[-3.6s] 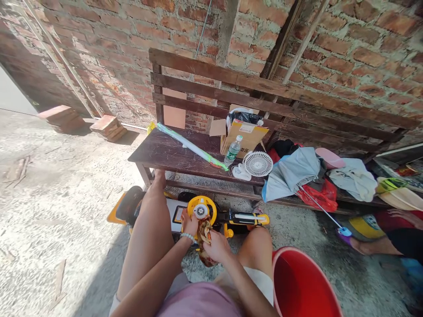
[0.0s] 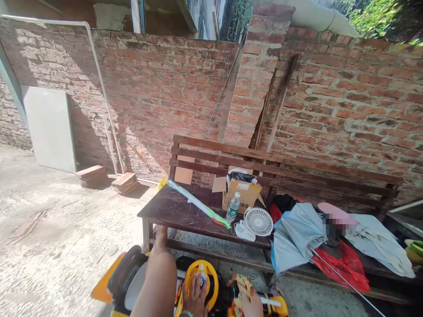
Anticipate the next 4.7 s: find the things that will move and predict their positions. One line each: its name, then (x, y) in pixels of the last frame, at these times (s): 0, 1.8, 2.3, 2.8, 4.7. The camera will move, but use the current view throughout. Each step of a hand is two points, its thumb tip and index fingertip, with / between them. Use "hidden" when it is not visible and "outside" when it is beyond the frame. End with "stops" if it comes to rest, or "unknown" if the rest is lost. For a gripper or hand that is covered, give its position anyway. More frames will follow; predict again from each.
yellow and red patterned cloth: hidden (246, 286) (241, 307) (250, 311) (282, 293)
left hand: (212, 309)/(206, 279) (178, 247)/(184, 221) (204, 310)/(202, 275) (209, 316)/(207, 283) outside/(213, 281)

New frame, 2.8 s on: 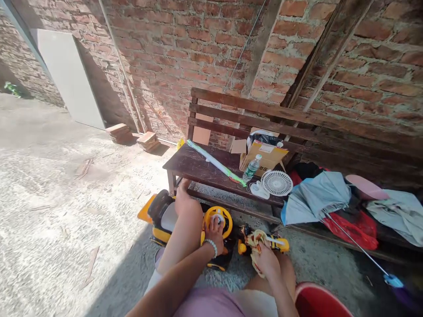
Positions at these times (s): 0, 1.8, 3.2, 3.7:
yellow and red patterned cloth: (257, 244) (287, 237) hidden (264, 257)
left hand: (223, 241)/(222, 222) (226, 243)/(227, 221) (224, 246)/(226, 230) (224, 249)/(226, 234)
right hand: (258, 253)/(254, 244) (290, 235)/(292, 230) unknown

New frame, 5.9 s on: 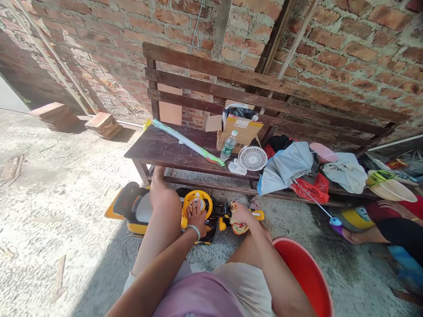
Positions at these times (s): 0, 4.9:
yellow and red patterned cloth: (237, 220) (244, 209)
right hand: (235, 214)/(234, 206) (247, 207)/(248, 208)

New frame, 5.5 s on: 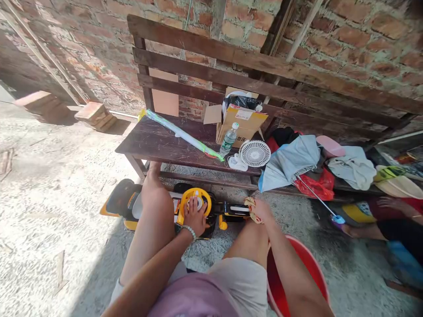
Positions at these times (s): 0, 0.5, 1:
yellow and red patterned cloth: (252, 210) (233, 207) (240, 200)
right hand: (252, 206)/(249, 205) (233, 204)/(231, 203) (241, 199)/(241, 199)

